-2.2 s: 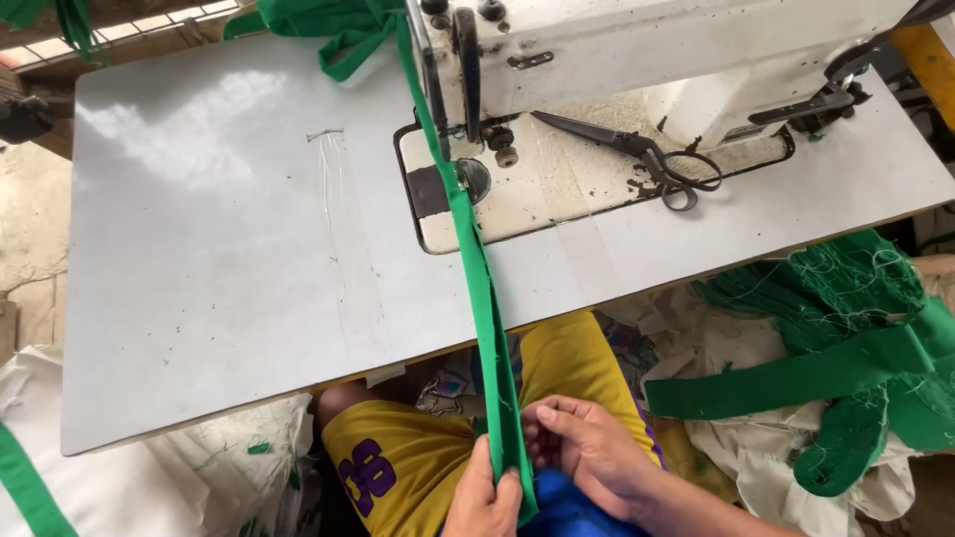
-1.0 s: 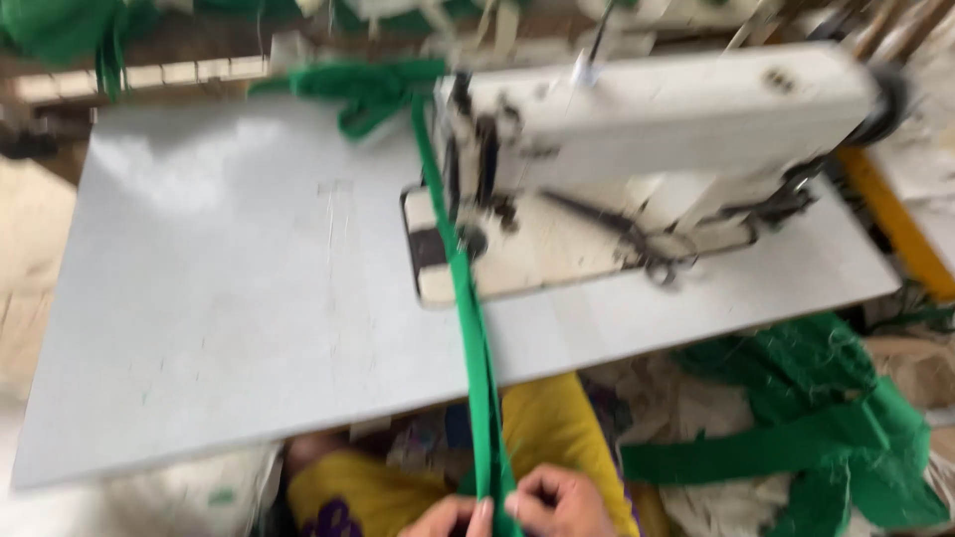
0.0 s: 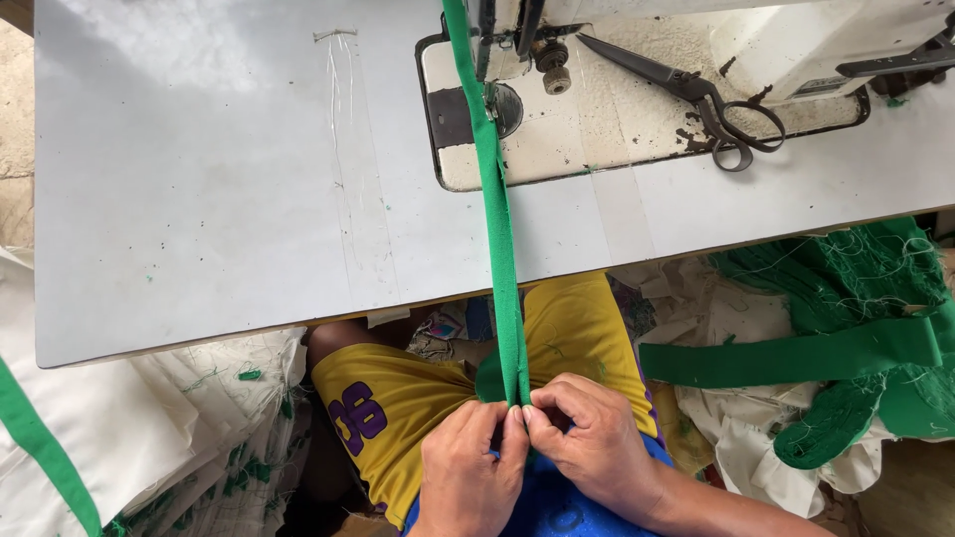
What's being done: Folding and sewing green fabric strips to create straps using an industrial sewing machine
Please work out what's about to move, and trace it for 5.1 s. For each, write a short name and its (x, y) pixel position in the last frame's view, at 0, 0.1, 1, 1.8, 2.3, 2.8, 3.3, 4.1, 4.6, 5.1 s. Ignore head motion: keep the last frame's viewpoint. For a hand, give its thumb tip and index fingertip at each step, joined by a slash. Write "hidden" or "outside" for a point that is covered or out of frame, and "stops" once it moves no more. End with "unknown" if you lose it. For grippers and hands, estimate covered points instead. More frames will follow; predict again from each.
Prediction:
green fabric strip: (500, 246) (499, 247) (495, 249) (496, 251) (497, 253) (507, 251) (511, 286) stops
left hand: (515, 411)/(513, 425) (514, 411)/(509, 427) (510, 414)/(503, 420) (516, 416)/(505, 412) (507, 421)/(495, 409) (472, 302)/(494, 282) (511, 253)/(483, 265) (507, 237)/(486, 260) (507, 253)/(485, 262) (507, 234)/(487, 255)
right hand: (527, 406)/(535, 414) (525, 408)/(534, 415) (517, 414)/(515, 407) (519, 415)/(511, 408) (531, 394)/(517, 375) (531, 406)/(522, 399) (535, 399)/(523, 400) (540, 399)/(540, 400) (542, 386)/(540, 384) (533, 401)/(527, 391)

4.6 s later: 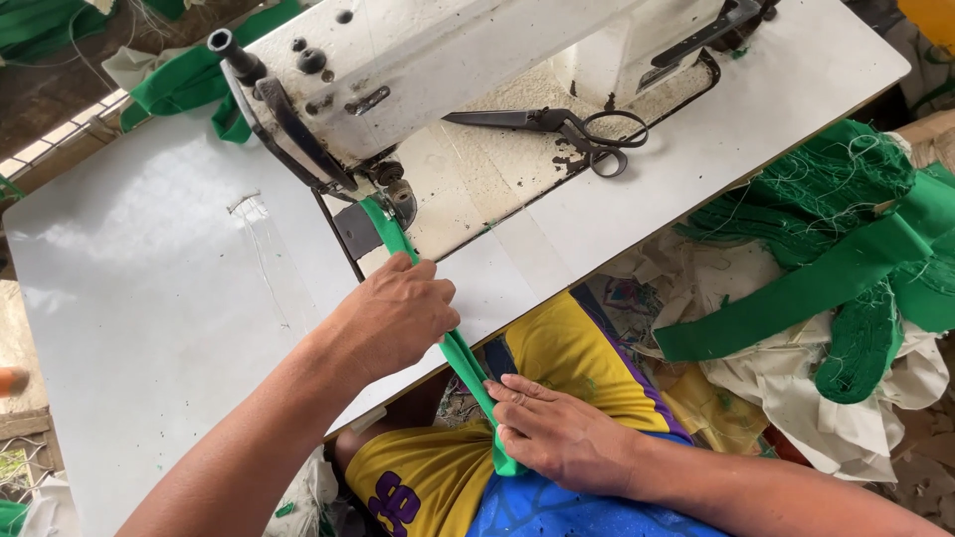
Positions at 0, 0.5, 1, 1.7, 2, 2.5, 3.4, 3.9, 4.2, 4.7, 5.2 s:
green fabric strip: (454, 346) (455, 351) (458, 354) (432, 311) (437, 309) (440, 309) (439, 308) (442, 310) (441, 308) (447, 319) (444, 324)
left hand: (443, 323)/(427, 339) (436, 307)/(425, 333) (446, 307)/(429, 337) (381, 249)/(394, 261) (398, 246)/(396, 273) (404, 239)/(396, 264) (410, 258)/(418, 259) (405, 245)/(398, 268) (412, 252)/(419, 246) (434, 301)/(423, 276) (435, 304)/(419, 276)
right hand: (509, 436)/(509, 433) (503, 454)/(494, 447) (508, 445)/(502, 438) (505, 424)/(510, 437) (507, 425)/(512, 440) (506, 432)/(514, 443) (508, 436)/(510, 443) (509, 444)/(509, 448) (504, 443)/(507, 447) (505, 448)/(499, 440) (507, 455)/(491, 437)

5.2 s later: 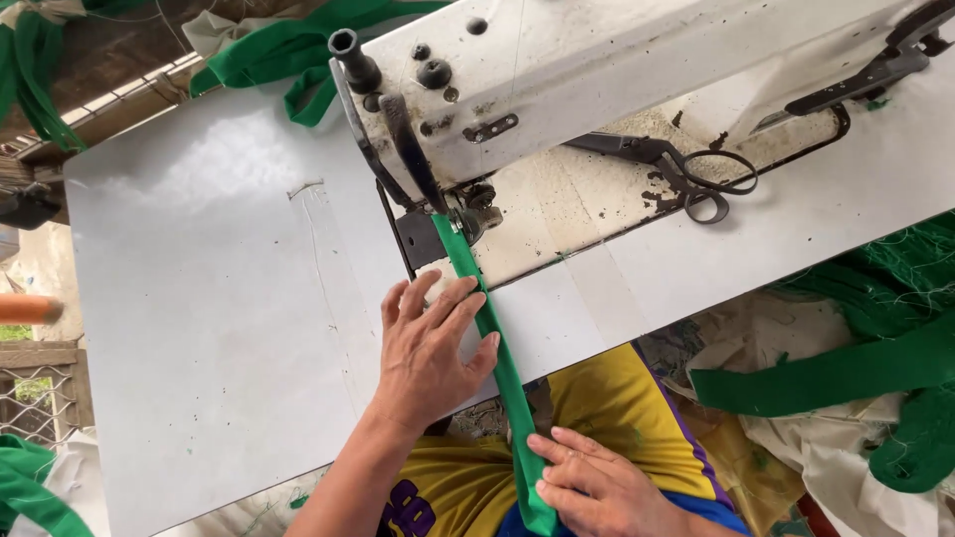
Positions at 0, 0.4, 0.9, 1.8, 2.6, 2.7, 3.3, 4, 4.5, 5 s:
green fabric strip: (500, 355) (495, 334) (496, 330) (480, 307) (476, 296) (475, 300) (471, 290) (479, 299) (471, 288) (474, 302)
left hand: (492, 332)/(480, 299) (479, 299)/(467, 268) (485, 327)/(472, 291) (480, 316)/(468, 279) (473, 308)/(458, 278) (476, 313)/(460, 283) (472, 300)/(459, 272) (474, 303)/(473, 285) (463, 284)/(461, 265) (458, 248)/(448, 235)
right hand: (551, 509)/(536, 488) (540, 457)/(525, 447) (550, 458)/(534, 447) (524, 418)/(507, 405) (507, 384)/(499, 370) (508, 385)/(502, 370) (479, 342)/(486, 334) (494, 349)/(489, 334) (477, 314)/(477, 305) (466, 259)/(474, 267)

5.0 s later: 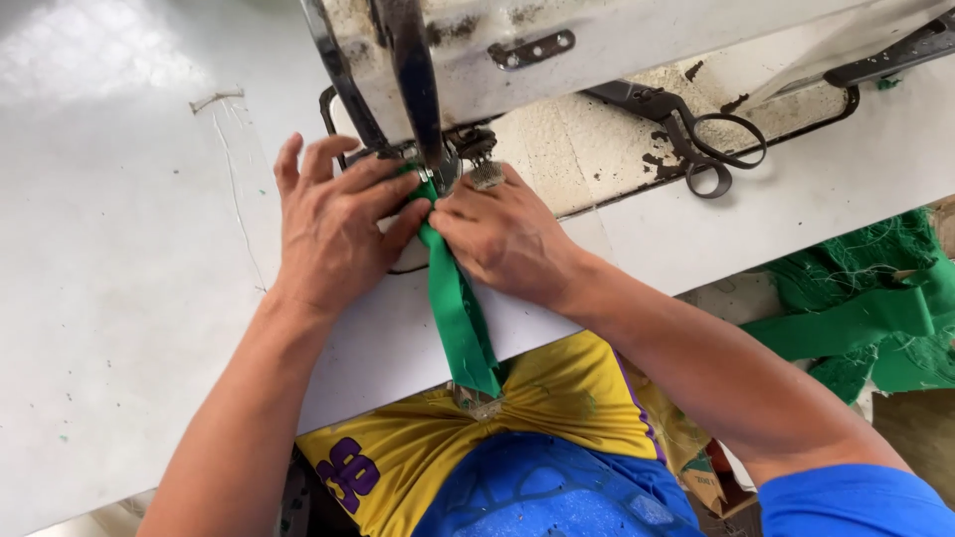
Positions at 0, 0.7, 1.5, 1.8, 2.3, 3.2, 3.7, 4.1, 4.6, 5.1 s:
green fabric strip: (442, 268) (457, 263) (470, 302) (452, 337) (465, 339) (471, 347) (473, 343) (472, 363) (472, 358) (463, 342)
left hand: (425, 201)/(412, 182) (415, 199)/(408, 176) (511, 488)/(492, 427) (484, 508)/(447, 436) (531, 534)/(489, 442) (518, 518)/(506, 465) (503, 502)/(499, 506) (512, 523)/(509, 533) (518, 526)/(515, 531) (508, 530)/(504, 508)
right hand: (438, 218)/(445, 228) (499, 377)/(504, 369) (512, 458)/(533, 458) (521, 456)/(520, 451) (509, 507)/(518, 489) (516, 493)/(530, 503) (519, 489)/(535, 495) (524, 527)/(537, 535) (529, 536)/(529, 533) outside/(518, 536)

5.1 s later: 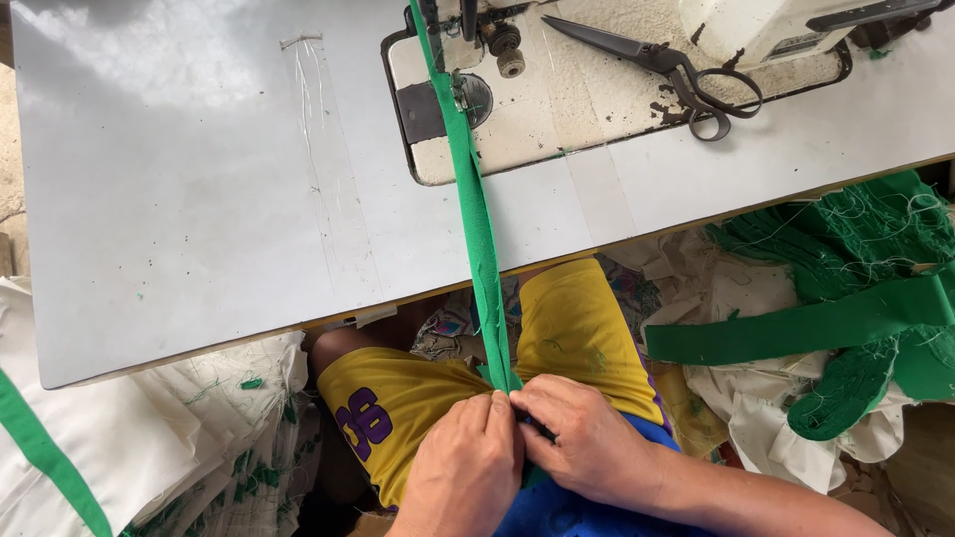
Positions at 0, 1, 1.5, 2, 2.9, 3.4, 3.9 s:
green fabric strip: (477, 242) (490, 232) (494, 274) stops
left hand: (504, 418)/(501, 399) (459, 277)/(471, 267) (486, 237)/(467, 257) (499, 238)/(470, 255) (485, 243)/(466, 260) (487, 242)/(468, 260) (492, 252)/(475, 265)
right hand: (510, 423)/(512, 416) (512, 393)/(503, 384) (519, 391)/(508, 397) (515, 376)/(529, 386) (535, 374)/(528, 375) (524, 367)/(526, 380) (519, 378)/(519, 382)

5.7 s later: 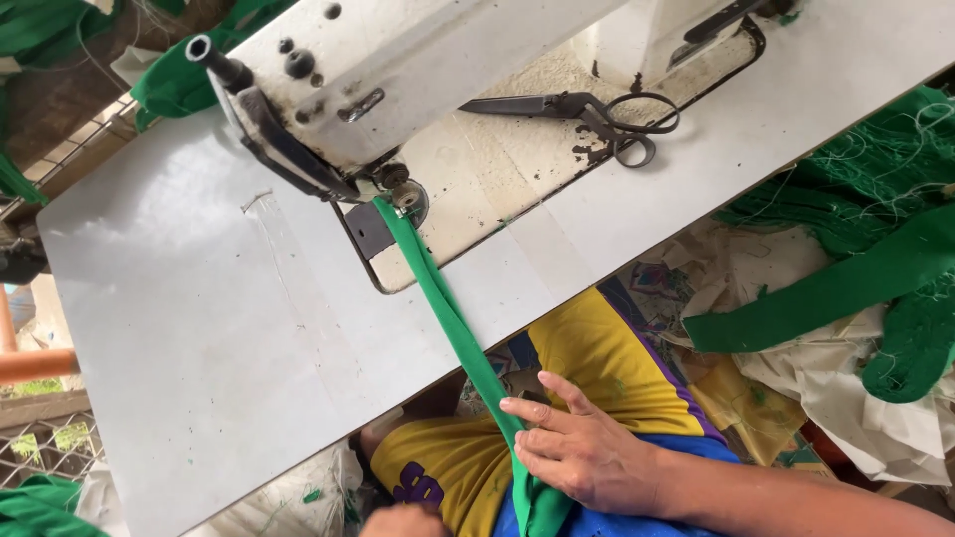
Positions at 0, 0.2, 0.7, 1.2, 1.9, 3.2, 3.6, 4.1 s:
green fabric strip: (460, 337) (458, 335) (458, 329) (458, 337) (453, 335) (450, 329) (439, 305) (437, 294)
right hand: (523, 455)/(521, 451) (525, 457)/(522, 455) (522, 458)/(527, 460) (516, 471)/(517, 469) (513, 470)/(513, 475) (496, 423)/(481, 417) (478, 376)/(467, 376) (485, 382)/(473, 371)

